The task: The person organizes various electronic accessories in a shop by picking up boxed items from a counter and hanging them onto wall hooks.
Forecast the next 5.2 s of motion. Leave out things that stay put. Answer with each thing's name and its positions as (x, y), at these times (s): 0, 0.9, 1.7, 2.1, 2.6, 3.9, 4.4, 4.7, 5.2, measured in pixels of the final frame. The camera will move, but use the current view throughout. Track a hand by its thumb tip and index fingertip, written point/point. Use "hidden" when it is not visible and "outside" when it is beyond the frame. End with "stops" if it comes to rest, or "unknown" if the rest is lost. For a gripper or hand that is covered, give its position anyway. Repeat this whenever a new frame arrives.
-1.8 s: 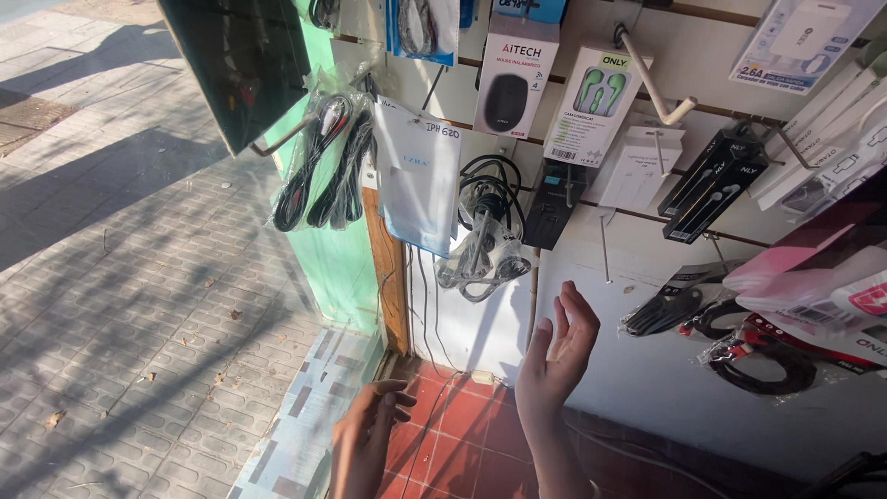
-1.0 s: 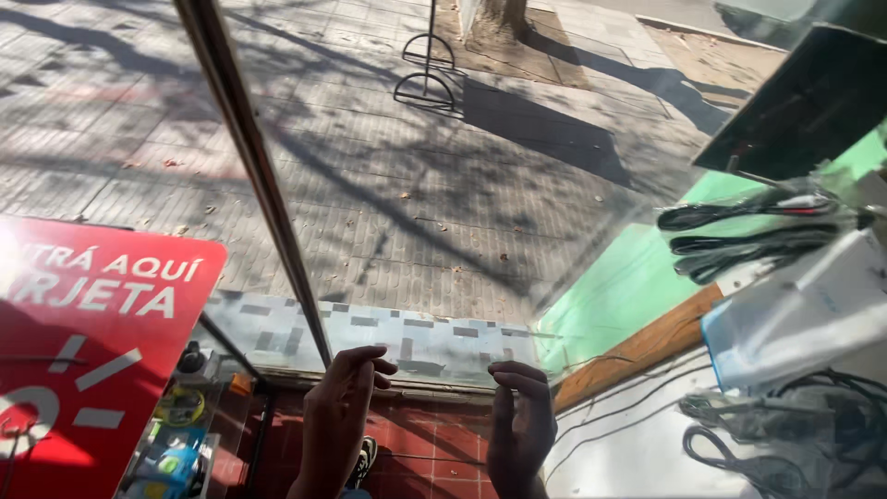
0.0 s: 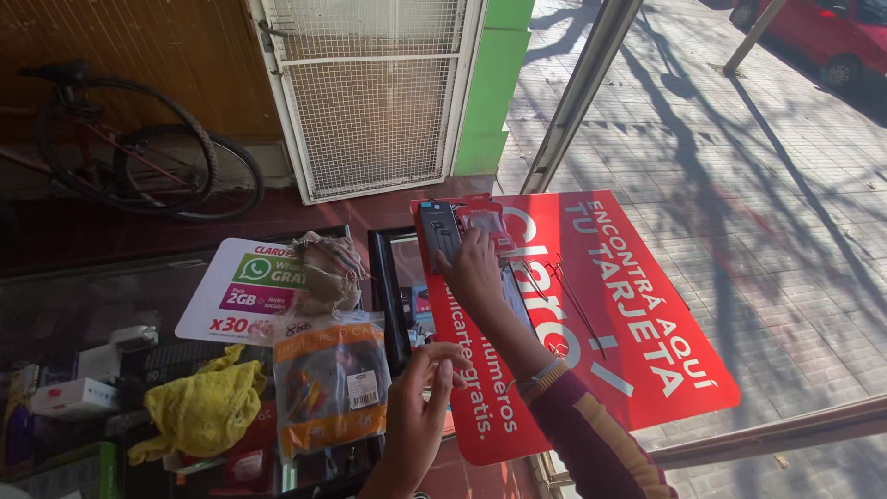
black earphone box: (439, 236) (464, 224) outside outside hidden hidden hidden hidden hidden
left hand: (447, 362)/(463, 355) (430, 308)/(430, 283) outside/(731, 446) outside outside outside outside outside outside
right hand: (435, 255)/(463, 234) (448, 271)/(491, 240) outside outside unknown

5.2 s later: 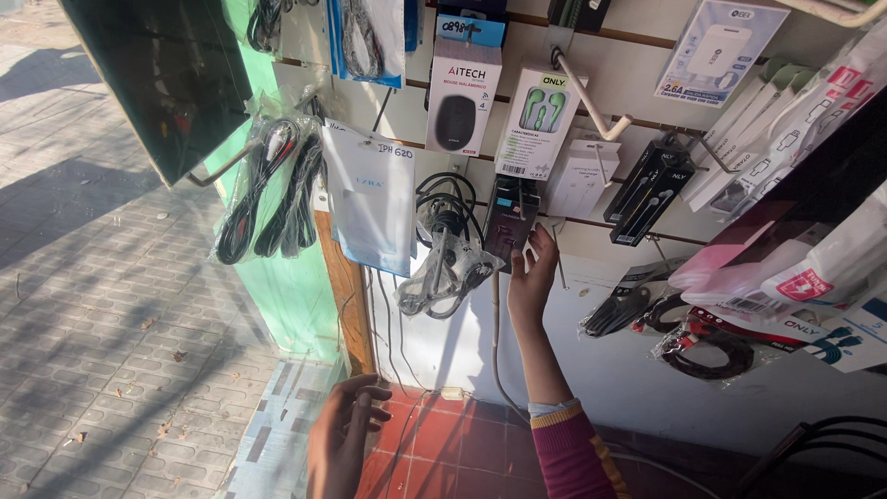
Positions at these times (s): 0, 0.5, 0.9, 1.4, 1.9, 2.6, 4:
white metal display hook: (439, 265) (439, 265) (442, 255) (443, 254) (441, 255) (441, 257) (454, 224)
bagged gray cables: (446, 280) (446, 280) (426, 285) stops
left hand: (363, 395)/(378, 380) (353, 392)/(371, 381) (334, 403)/(353, 389) (329, 407)/(346, 394) (326, 409)/(344, 397) (328, 417)/(350, 404) (322, 421)/(344, 405)
right hand: (518, 252)/(537, 228) (448, 290)/(463, 257) (432, 266)/(433, 272) (432, 260)/(433, 268) (432, 265)/(433, 270) (439, 263)/(431, 265) (446, 224)/(446, 228)

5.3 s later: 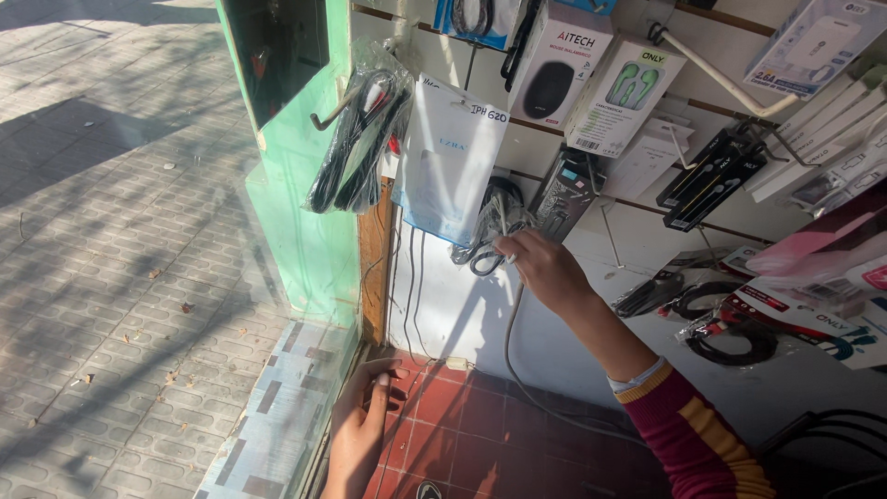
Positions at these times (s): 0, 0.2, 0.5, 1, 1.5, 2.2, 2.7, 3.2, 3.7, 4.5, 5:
white metal display hook: (503, 226) (495, 242) (492, 245) (481, 242) (488, 249) (492, 264) stops
bagged gray cables: (488, 243) (485, 242) (488, 238) (483, 235) (486, 240) (505, 266) stops
left hand: (382, 376)/(399, 367) (386, 376)/(403, 368) (388, 379)/(407, 371) (381, 383)/(399, 377) (373, 389)/(392, 380) (429, 321)/(438, 300) (402, 347)/(414, 330) (397, 357)/(406, 342) (390, 396)/(405, 392) (392, 421)/(407, 415) (395, 417)/(411, 409)
right hand: (527, 251)/(497, 246) (506, 276)/(489, 273) (483, 264)/(472, 270) (469, 266)/(463, 271) (478, 274)/(472, 274) (467, 166)/(484, 148) (467, 128)/(483, 138) (483, 172)/(526, 155) (522, 303)/(523, 297) (587, 196)/(591, 188) (581, 186)/(572, 185)

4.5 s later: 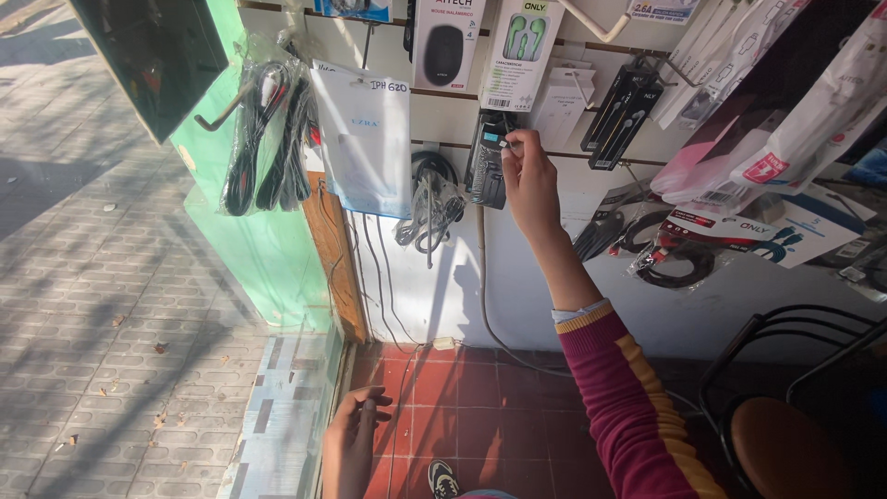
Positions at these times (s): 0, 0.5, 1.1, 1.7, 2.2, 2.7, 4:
black earphone box: (488, 169) (488, 169) (488, 169) (488, 169) (488, 169) (488, 169) (495, 147)
right hand: (507, 150)/(509, 141) (501, 142)/(493, 142) (502, 140)/(494, 142) (503, 137)/(497, 135) (504, 134)/(495, 133) (495, 147)/(505, 120) (465, 146)/(526, 134)

